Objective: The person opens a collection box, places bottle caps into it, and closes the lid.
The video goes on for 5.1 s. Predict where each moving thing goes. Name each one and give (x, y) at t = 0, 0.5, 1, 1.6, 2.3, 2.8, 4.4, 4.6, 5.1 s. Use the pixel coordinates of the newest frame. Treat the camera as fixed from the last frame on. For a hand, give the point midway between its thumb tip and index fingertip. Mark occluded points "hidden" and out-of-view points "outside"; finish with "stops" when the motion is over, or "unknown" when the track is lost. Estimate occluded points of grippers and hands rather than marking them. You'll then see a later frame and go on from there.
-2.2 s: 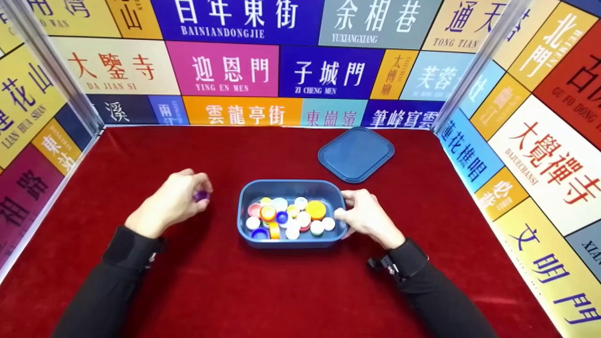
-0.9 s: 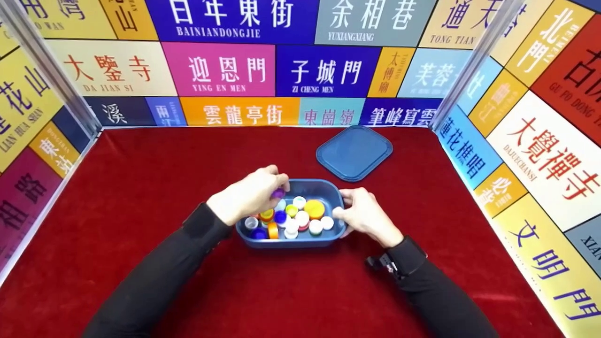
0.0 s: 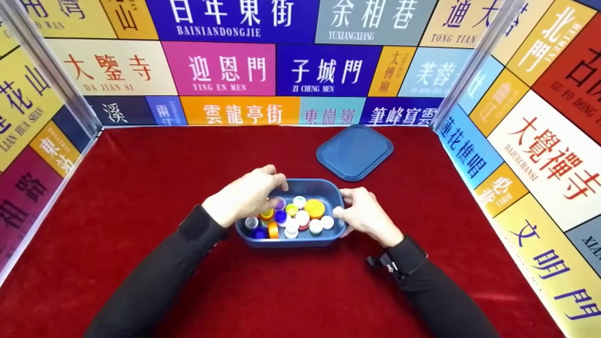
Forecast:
left hand: (289, 194) (276, 190) (250, 184) (254, 204) (253, 200) (247, 200) (256, 191) (244, 191) (244, 194)
right hand: (336, 200) (336, 201) (336, 201) (337, 202) (339, 200) (337, 197) (344, 190) (333, 190) (332, 192)

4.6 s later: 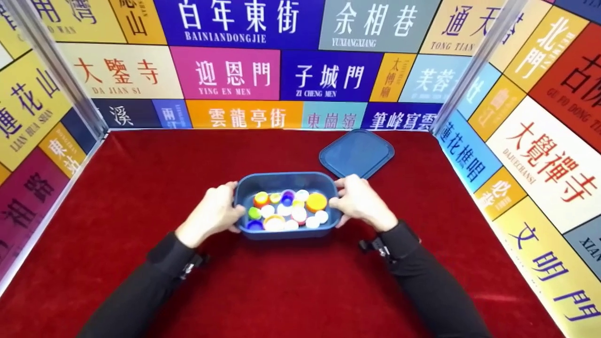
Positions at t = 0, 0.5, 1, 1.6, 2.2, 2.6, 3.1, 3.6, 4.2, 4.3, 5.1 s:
blue plastic lid: (356, 155) (356, 155) (356, 155) (356, 155) (356, 155) (354, 155) (357, 159) (359, 159) (359, 143) (358, 143) (332, 148)
left hand: (249, 192) (249, 195) (249, 195) (248, 196) (249, 195) (248, 195) (249, 195) (249, 195) (249, 195) (248, 195) (272, 168)
right hand: (336, 192) (335, 193) (339, 184) (359, 148) (378, 141) (379, 146) (386, 149) (392, 151) (382, 146) (381, 144) (358, 145)

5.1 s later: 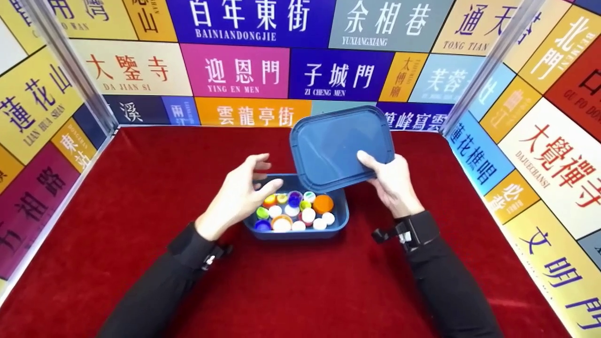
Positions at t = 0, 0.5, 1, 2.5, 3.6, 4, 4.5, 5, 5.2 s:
blue plastic lid: (342, 148) (321, 161) (317, 159) (315, 175) (293, 199) stops
left hand: (280, 167) (286, 172) (281, 172) (259, 154) (255, 186) (256, 191) (257, 191) (290, 190) (296, 193)
right hand: (367, 145) (349, 156) (358, 150) (362, 162) (343, 187) (343, 190) (344, 190) (326, 186) (317, 188)

